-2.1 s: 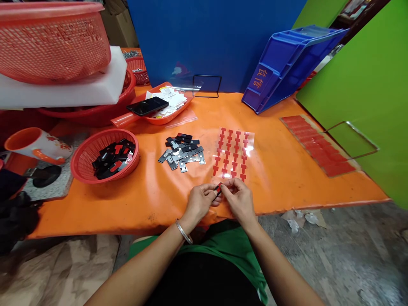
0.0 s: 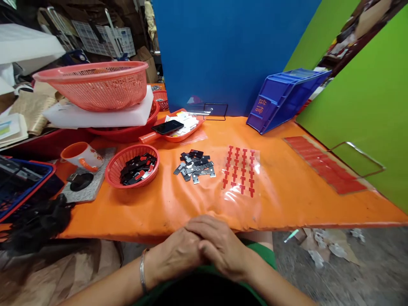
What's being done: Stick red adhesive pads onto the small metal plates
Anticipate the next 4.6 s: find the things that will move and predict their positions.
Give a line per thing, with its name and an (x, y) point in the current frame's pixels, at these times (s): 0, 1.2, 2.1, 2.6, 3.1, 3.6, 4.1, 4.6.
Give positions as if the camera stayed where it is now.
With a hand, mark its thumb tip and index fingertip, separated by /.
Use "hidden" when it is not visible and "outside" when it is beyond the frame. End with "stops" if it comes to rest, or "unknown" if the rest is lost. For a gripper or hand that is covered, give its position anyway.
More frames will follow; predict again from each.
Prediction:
small black metal plate: hidden hidden (201, 204) (203, 210) (203, 210) (205, 210) (224, 187) (227, 184)
left hand: (210, 245)/(216, 251) (193, 205)/(195, 205) (201, 203)/(197, 203) (206, 209)/(206, 214) (207, 209)/(206, 216) (211, 209)/(208, 213) (229, 186)/(228, 189) (232, 183)/(230, 185)
right hand: (203, 240)/(187, 225) (195, 168)/(193, 170) (203, 197)/(204, 206) (205, 203)/(205, 211) (205, 204)/(204, 211) (227, 189)/(224, 192) (238, 184)/(236, 185) (238, 184)/(234, 186)

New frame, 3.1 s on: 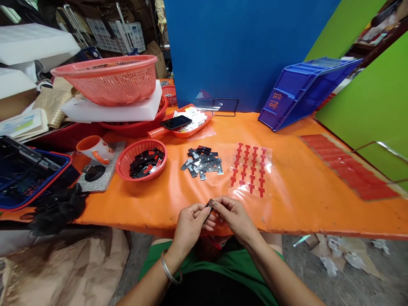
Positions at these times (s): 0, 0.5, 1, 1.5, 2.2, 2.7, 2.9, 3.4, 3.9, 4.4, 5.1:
small black metal plate: (210, 207) (212, 207) (232, 185) (236, 183) (237, 179) (236, 179) (236, 192) (231, 200) stops
red adhesive pad: (242, 182) (242, 182) (242, 182) (242, 182) (245, 180) (254, 183) (251, 193) (238, 200) (236, 200) stops
left hand: (214, 206)/(213, 213) (219, 206)/(215, 210) (238, 184)/(236, 187) (241, 182)/(239, 183) (241, 179)/(240, 180) (240, 180)/(240, 181) (238, 200)/(241, 192) (235, 210)/(240, 201) (234, 210)/(240, 201) (236, 207)/(239, 201) (238, 204)/(240, 200)
right hand: (213, 201)/(212, 207) (236, 187)/(233, 190) (247, 183)/(245, 184) (247, 183)/(243, 184) (246, 184)/(245, 184) (255, 182)/(258, 185) (247, 193)/(253, 194) (234, 199)/(238, 201) (234, 200)/(237, 201) (233, 201)/(236, 202) (238, 196)/(238, 199)

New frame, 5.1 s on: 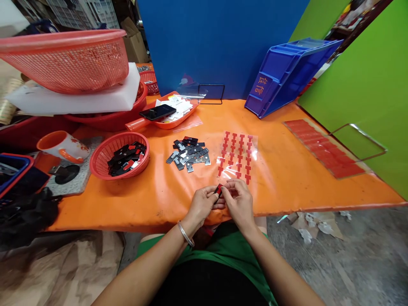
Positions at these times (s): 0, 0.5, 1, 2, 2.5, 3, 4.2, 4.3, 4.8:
small black metal plate: hidden hidden hidden hidden (163, 159) (172, 155) (207, 179) (212, 178) (216, 152)
left hand: (224, 193)/(226, 190) (225, 193)/(226, 190) (227, 193)/(226, 189) (165, 177)/(180, 177) (186, 170)/(189, 168) (173, 157)/(171, 155) (212, 181)/(206, 181) (217, 179)/(209, 179) (218, 154)/(216, 150)
right hand: (224, 186)/(224, 189) (223, 186)/(224, 190) (223, 185)/(224, 185) (178, 189)/(174, 182) (197, 178)/(199, 176) (211, 184)/(213, 185) (226, 169)/(224, 170) (224, 169)/(222, 170) (223, 168)/(221, 173)

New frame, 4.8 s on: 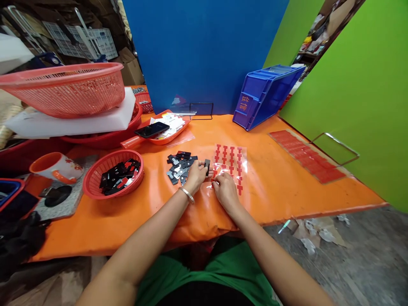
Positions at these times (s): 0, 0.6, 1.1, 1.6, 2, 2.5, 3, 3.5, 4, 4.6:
small black metal plate: (207, 166) (210, 166) (210, 194) (209, 204) (209, 204) (208, 203) (208, 204) stops
red adhesive pad: (214, 180) (224, 179) (222, 199) (214, 203) (213, 203) (213, 202) stops
left hand: (210, 167)/(207, 164) (214, 169)/(212, 166) (210, 200)/(208, 193) (211, 211)/(212, 202) (211, 211)/(212, 201) (211, 211)/(212, 202) (211, 210)/(212, 202) (210, 204)/(212, 202) stops
right hand: (216, 181)/(214, 185) (226, 181)/(226, 182) (223, 199)/(227, 198) (212, 203)/(217, 204) (211, 204)/(216, 203) (210, 204)/(215, 203) (211, 204)/(214, 203) (211, 203)/(214, 203) (214, 200)/(214, 203) (213, 199)/(213, 202)

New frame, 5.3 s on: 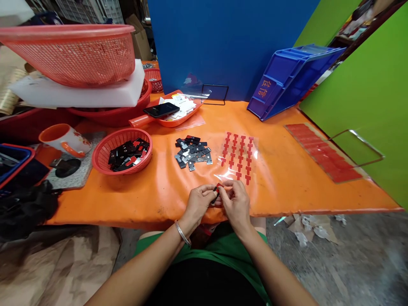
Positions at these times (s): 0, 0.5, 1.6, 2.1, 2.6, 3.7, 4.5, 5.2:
small black metal plate: hidden hidden hidden (188, 155) (197, 181) (200, 189) (233, 164) (232, 164)
red adhesive pad: (239, 175) (239, 175) (239, 175) (239, 175) (239, 175) (239, 175) (242, 169) (252, 166)
left hand: (221, 192)/(221, 189) (223, 190)/(222, 188) (156, 167)/(160, 164) (171, 180)/(174, 177) (193, 183)/(187, 177) (196, 190)/(198, 190) (233, 166)/(231, 167) (230, 165)/(232, 166)
right hand: (222, 186)/(225, 182) (226, 179)/(226, 192) (184, 160)/(187, 158) (192, 151)/(191, 157) (202, 172)/(201, 179) (212, 188)/(205, 183) (243, 174)/(240, 174) (252, 170)/(252, 173)

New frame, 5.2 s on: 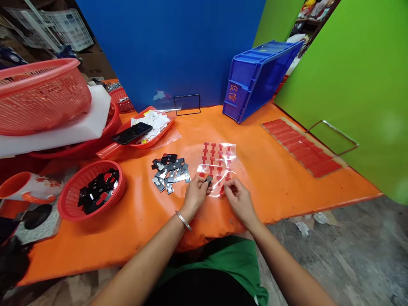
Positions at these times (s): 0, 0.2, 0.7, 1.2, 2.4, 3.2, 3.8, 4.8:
small black metal plate: (208, 180) (208, 179) (201, 200) (200, 200) (201, 203) (201, 203) (202, 203) hidden
red adhesive pad: (227, 181) (230, 184) (208, 199) (205, 199) (203, 199) (203, 199) (203, 200) hidden
left hand: (207, 181)/(208, 183) (208, 181)/(207, 182) (203, 207)/(203, 199) (204, 206)/(203, 199) (203, 203)/(203, 201) (202, 204)/(202, 202) (201, 204)/(202, 201) (128, 195)/(134, 191)
right hand: (226, 186)/(226, 189) (226, 185)/(230, 185) (205, 200)/(209, 199) (203, 201)/(207, 199) (207, 200)/(206, 198) (205, 197)/(206, 199) (203, 196)/(205, 203) (175, 195)/(174, 198)

